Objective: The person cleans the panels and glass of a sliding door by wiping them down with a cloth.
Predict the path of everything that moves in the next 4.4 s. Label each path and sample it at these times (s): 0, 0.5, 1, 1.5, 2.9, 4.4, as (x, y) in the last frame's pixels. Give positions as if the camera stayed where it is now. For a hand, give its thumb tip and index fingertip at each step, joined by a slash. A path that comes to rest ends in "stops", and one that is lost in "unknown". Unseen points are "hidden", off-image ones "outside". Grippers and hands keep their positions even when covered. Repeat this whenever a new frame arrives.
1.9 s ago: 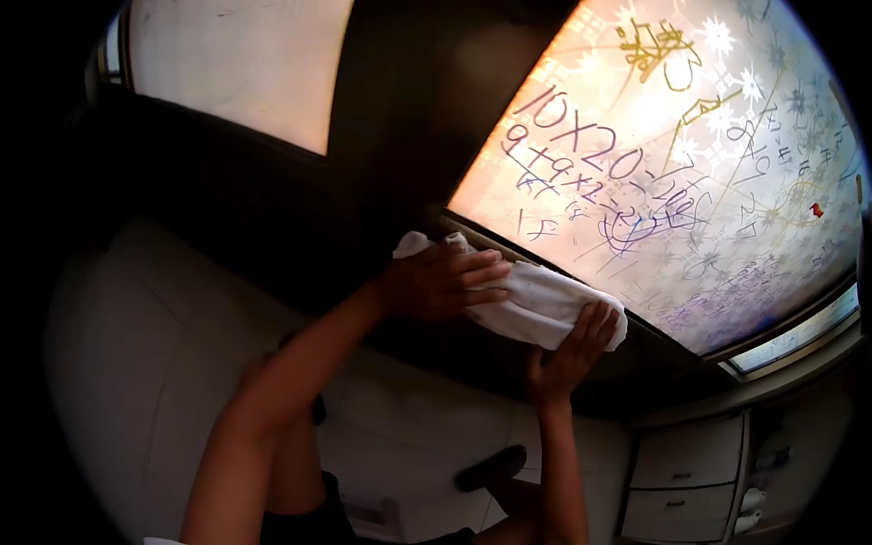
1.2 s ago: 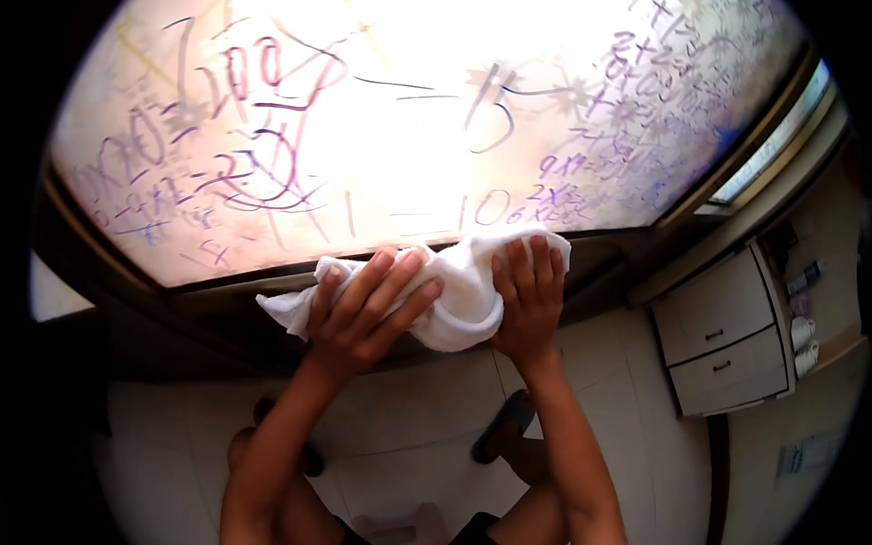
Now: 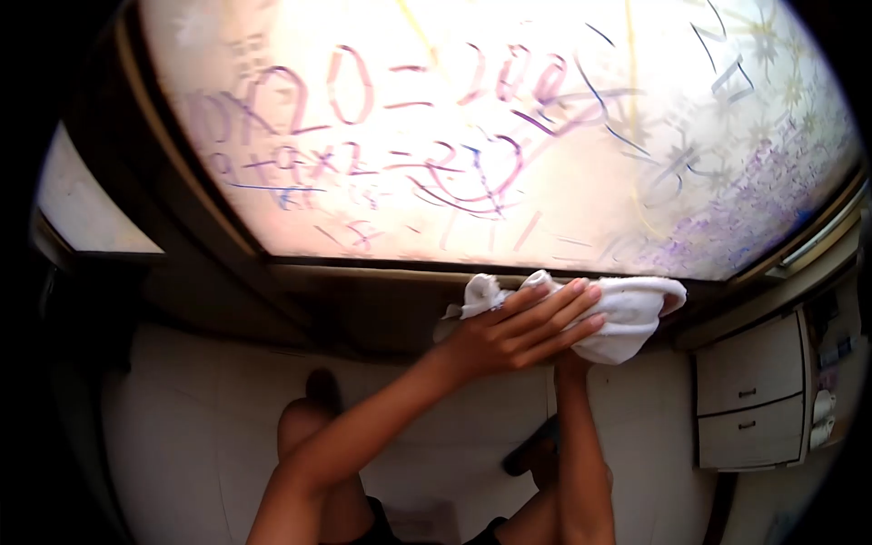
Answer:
white cloth: (613, 313) (576, 295) (526, 293) (549, 300) (607, 326) (663, 313)
left hand: (572, 322)/(606, 309) (530, 299)/(555, 284) (532, 287)/(543, 275) (535, 294)/(548, 286) (604, 329)/(626, 323) (562, 438)/(563, 438)
right hand: (562, 302)/(596, 279) (567, 309)/(617, 278) (550, 312)/(574, 277) (575, 311)/(568, 302) (591, 338)/(626, 317) (660, 309)/(689, 311)

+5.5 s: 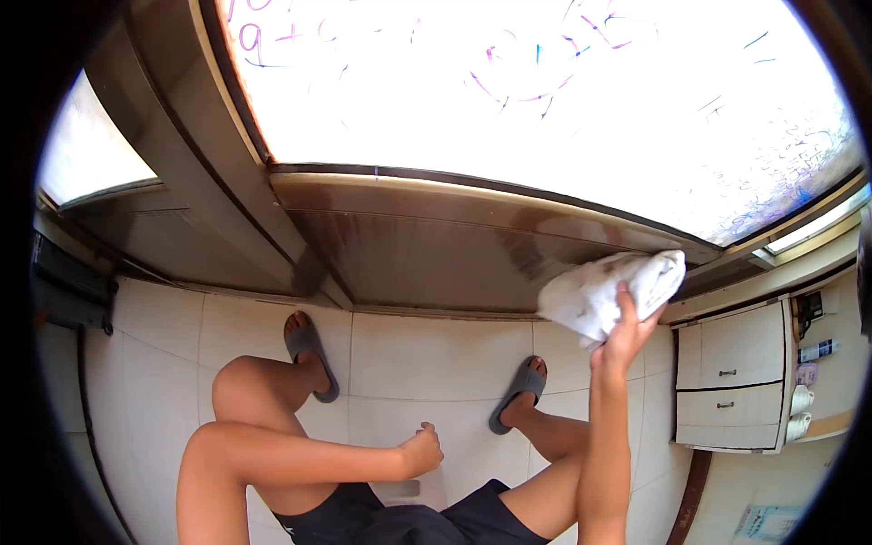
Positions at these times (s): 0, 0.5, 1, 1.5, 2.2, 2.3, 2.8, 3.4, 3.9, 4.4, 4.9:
white cloth: (606, 293) (481, 318) (564, 280) (488, 275) (392, 265) (377, 262) (315, 255) (334, 283) (323, 290) (330, 285) (345, 285)
left hand: (425, 458)/(428, 448) (426, 477)/(426, 462) (439, 476)/(433, 445) (443, 450)/(445, 437) (433, 463)/(433, 452) (435, 458)/(434, 449) (434, 436)/(434, 428) (453, 432)/(455, 426) (462, 421)/(465, 415) (473, 422)/(474, 416) (492, 394)/(497, 391)
right hand: (622, 289)/(653, 277) (504, 317)/(512, 262) (580, 283)/(618, 273) (500, 275)/(535, 257) (395, 267)/(428, 246) (378, 266)/(412, 244) (330, 279)/(312, 246) (358, 306)/(331, 289) (352, 293)/(337, 266) (359, 302)/(327, 283) (375, 303)/(350, 288)

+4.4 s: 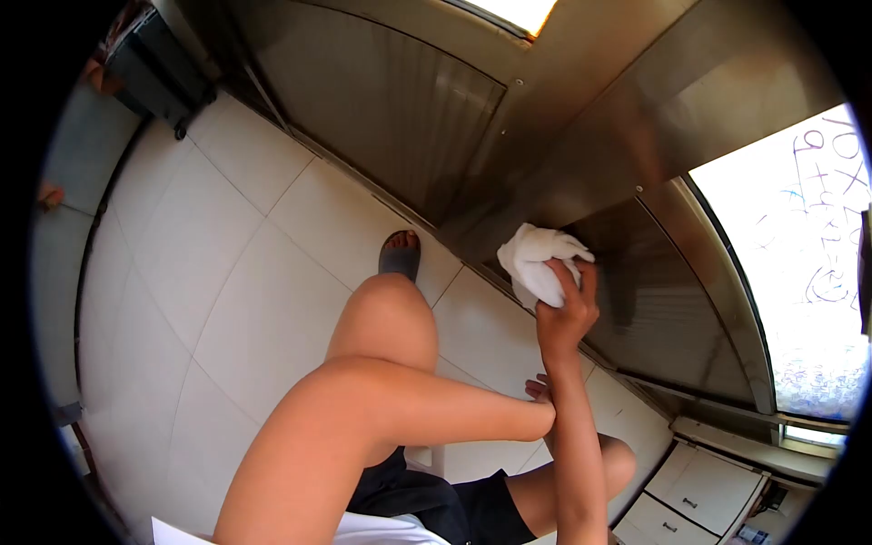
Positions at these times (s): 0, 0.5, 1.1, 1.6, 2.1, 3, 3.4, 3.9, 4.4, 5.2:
white cloth: (541, 260) (635, 304) (737, 323) (729, 317) (754, 363) (698, 373) (699, 363) (689, 372) (671, 426) (677, 413)
left hand: (549, 437)/(550, 432) (604, 429)/(605, 427) (674, 450)/(670, 422) (687, 423)/(693, 379) (709, 395)/(701, 378) (691, 389)/(682, 351) (687, 357)/(685, 313) (649, 261)/(646, 258) (635, 370)/(633, 351) (680, 403)/(700, 368)
right hand: (553, 292)/(549, 260) (635, 330)/(661, 320) (702, 340)/(745, 342) (702, 340)/(711, 327) (744, 369)/(764, 377) (719, 424)/(736, 389) (730, 420)/(732, 400) (743, 441)/(746, 434) (740, 436)/(727, 408) (628, 420)/(625, 382)

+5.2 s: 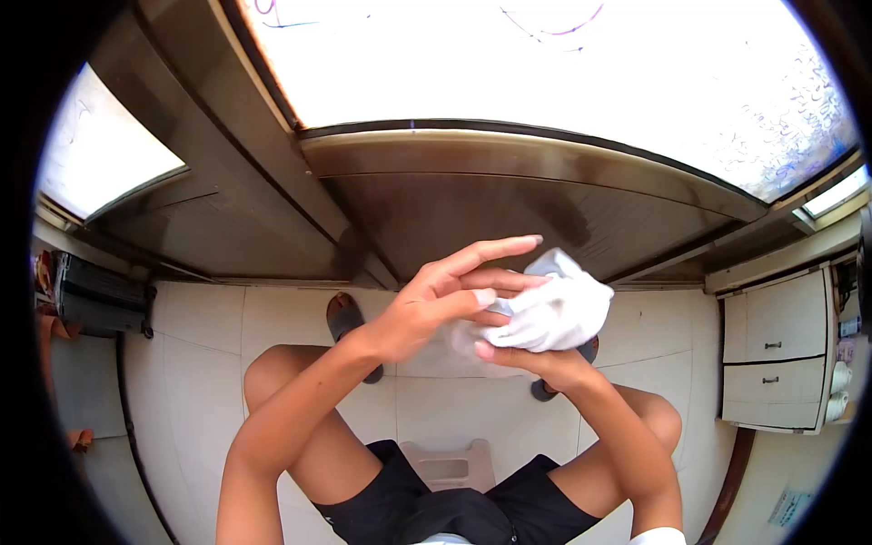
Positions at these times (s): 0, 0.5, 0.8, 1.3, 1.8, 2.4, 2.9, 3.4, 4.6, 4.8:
white cloth: (548, 308) (540, 301) (561, 309) (662, 274) (609, 288) (640, 339) (636, 322) (517, 303) (548, 288) (520, 294)
white cloth: hidden hidden hidden (464, 293) (502, 295) (516, 362) (491, 309) (474, 283) (456, 263) (460, 262)
left hand: (495, 303)/(527, 246) (514, 335)/(521, 290) (514, 335)/(519, 336) (476, 269)/(490, 291) (528, 319)/(532, 294) (504, 407)/(521, 388) (506, 343)/(520, 307) (483, 312)/(505, 273) (471, 278)/(489, 259) (472, 282)/(494, 260)
right hand: (485, 348)/(481, 311) (539, 337)/(516, 285) (562, 340)/(547, 296) (694, 276)/(662, 234) (651, 305)/(595, 242) (719, 302)/(744, 215) (781, 323)/(778, 246) (569, 326)/(565, 250) (559, 297)/(555, 288) (519, 313)/(516, 302)

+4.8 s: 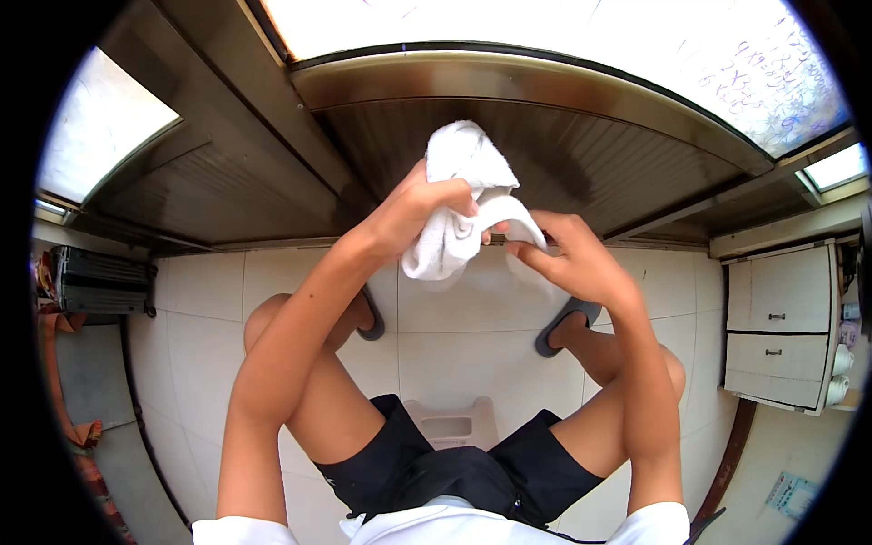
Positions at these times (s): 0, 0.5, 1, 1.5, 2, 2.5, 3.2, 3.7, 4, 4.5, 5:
white cloth: (520, 225) (507, 258) (474, 240) (534, 241) (519, 243) (522, 221) (598, 220) (564, 233) (585, 224) (617, 165) (597, 165)
white cloth: (456, 188) (472, 205) (405, 207) (416, 264) (441, 265) (476, 304) (434, 194) (420, 186) (438, 178) (401, 140) (425, 130)
left hand: (469, 206)/(493, 189) (480, 235)/(504, 211) (417, 204)/(453, 190) (401, 287)/(394, 273) (466, 243)/(477, 259) (491, 223)/(525, 246) (495, 217)/(504, 218) (468, 184)/(438, 217) (477, 202)/(460, 215) (429, 143)/(435, 146) (460, 134)/(464, 137)
right hand: (520, 247)/(517, 237) (478, 295)/(468, 256) (446, 311)/(443, 279) (523, 297)/(513, 252) (489, 287)/(489, 261) (496, 273)/(488, 252) (593, 267)/(585, 227) (594, 205)/(595, 228) (567, 212)/(575, 231) (603, 157)/(612, 166) (599, 138)/(590, 147)

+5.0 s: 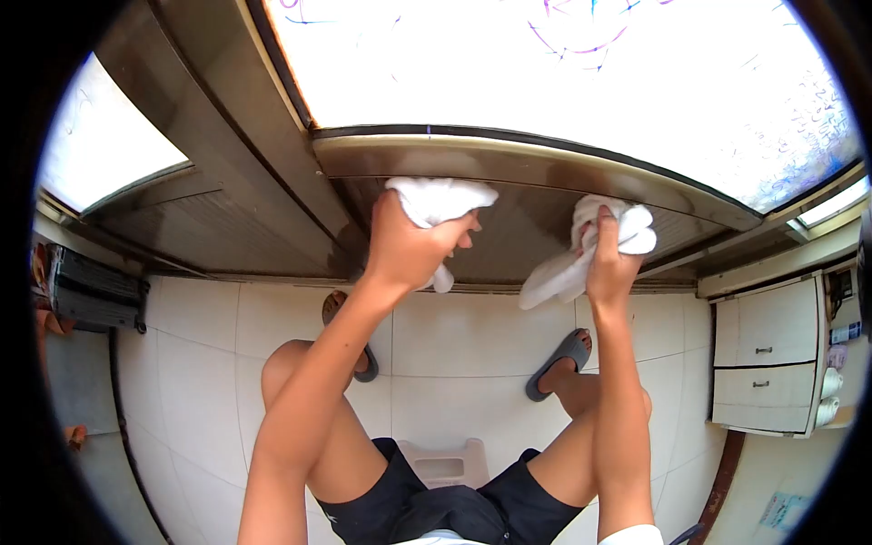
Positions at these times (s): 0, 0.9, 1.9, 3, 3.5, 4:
white cloth: (597, 238) (601, 249) (509, 229) (660, 252) (493, 240) (606, 254)
white cloth: (439, 204) (426, 237) (400, 230) (408, 238) (409, 222) (406, 229)
left hand: (473, 212)/(476, 214) (420, 206)/(442, 207) (392, 202)/(410, 214) (394, 202)/(412, 215) (418, 202)/(431, 204) (418, 199)/(430, 203)
right hand: (601, 213)/(591, 221) (624, 217)/(617, 220) (492, 223)/(485, 217) (689, 231)/(680, 227) (478, 250)/(477, 240) (592, 260)/(591, 252)

